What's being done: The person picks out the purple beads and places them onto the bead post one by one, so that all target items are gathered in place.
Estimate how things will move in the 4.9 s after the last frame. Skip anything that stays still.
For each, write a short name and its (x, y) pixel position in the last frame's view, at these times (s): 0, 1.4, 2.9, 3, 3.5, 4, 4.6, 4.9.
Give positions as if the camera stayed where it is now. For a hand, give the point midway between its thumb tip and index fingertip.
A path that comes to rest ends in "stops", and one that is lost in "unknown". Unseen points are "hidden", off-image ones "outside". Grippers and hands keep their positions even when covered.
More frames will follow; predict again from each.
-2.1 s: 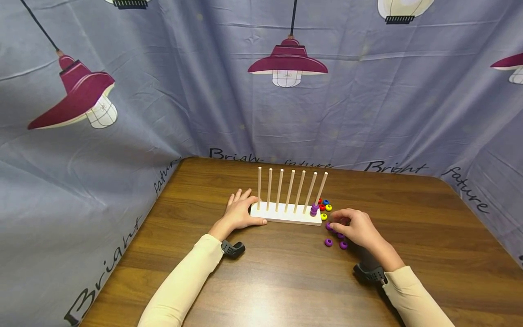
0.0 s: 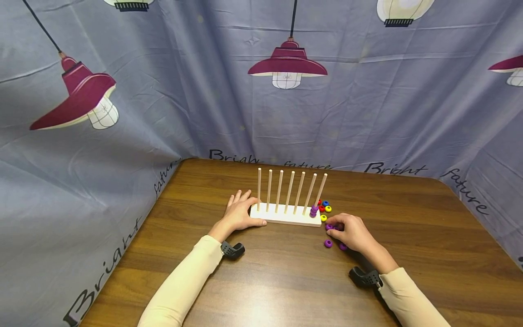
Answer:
purple bead: (329, 227) (333, 219) (330, 201) (331, 197) (333, 181) (331, 171) (327, 170) (326, 174)
right hand: (332, 229) (336, 221) (334, 203) (334, 199) (337, 184) (334, 173) (330, 173) (329, 176)

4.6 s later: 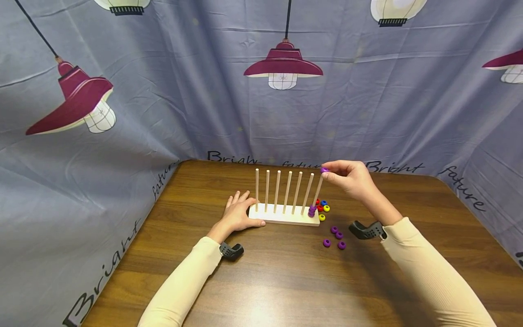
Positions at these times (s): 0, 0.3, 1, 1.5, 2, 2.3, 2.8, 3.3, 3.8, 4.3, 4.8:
purple bead: (324, 170) (323, 174) (321, 178) (313, 206) stops
right hand: (327, 172) (326, 175) (326, 177) (329, 179) (336, 186) (341, 197) (348, 217) (351, 236) (347, 243) stops

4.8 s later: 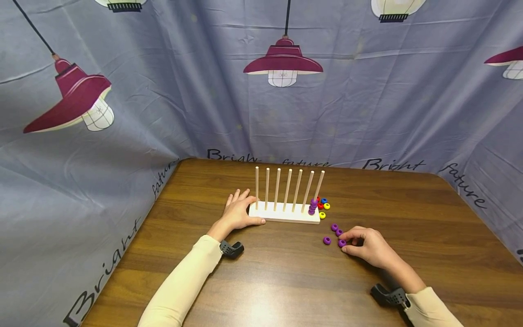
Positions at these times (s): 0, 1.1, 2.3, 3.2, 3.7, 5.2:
purple bead: (342, 243) (349, 230) (343, 173) (327, 167) (324, 169) (315, 199)
right hand: (347, 245) (354, 232) (346, 176) (331, 169) (329, 171) (332, 185)

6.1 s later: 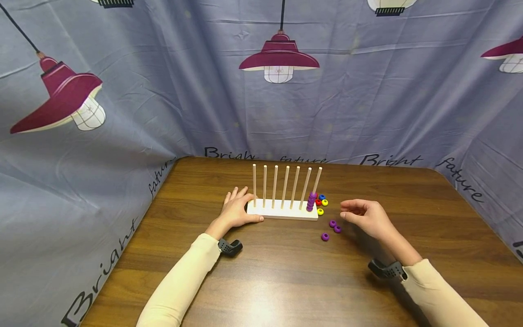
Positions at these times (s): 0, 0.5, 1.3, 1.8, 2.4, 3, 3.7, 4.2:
purple bead: (337, 229) (337, 229) (337, 228) (338, 228) (341, 222) (342, 221) (341, 215) (337, 195)
right hand: (346, 211) (347, 223) (345, 228) (342, 230) (346, 225) (346, 222) (345, 217) (341, 197)

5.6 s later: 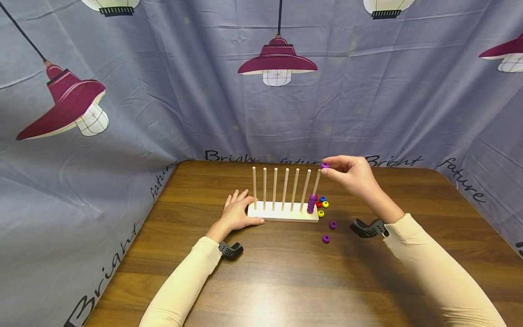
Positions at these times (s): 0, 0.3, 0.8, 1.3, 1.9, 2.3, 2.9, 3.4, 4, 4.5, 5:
purple bead: (324, 165) (322, 167) (320, 169) (313, 194) stops
right hand: (327, 167) (325, 169) (323, 171) (324, 175) (328, 179) (335, 185) (341, 202) (343, 214) (341, 220) (339, 223) (339, 225)

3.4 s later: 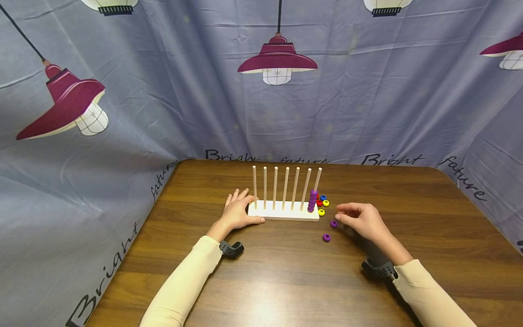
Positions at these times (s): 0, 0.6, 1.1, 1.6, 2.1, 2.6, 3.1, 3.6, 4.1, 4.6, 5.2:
purple bead: (333, 223) (333, 223) (333, 223) (333, 222) (333, 223) (334, 220) (334, 219) (335, 219) (333, 206) (332, 188) (327, 167)
right hand: (343, 213) (341, 219) (340, 221) (339, 224) (338, 225) (339, 222) (339, 221) (338, 220) (336, 208) (335, 190) (329, 170)

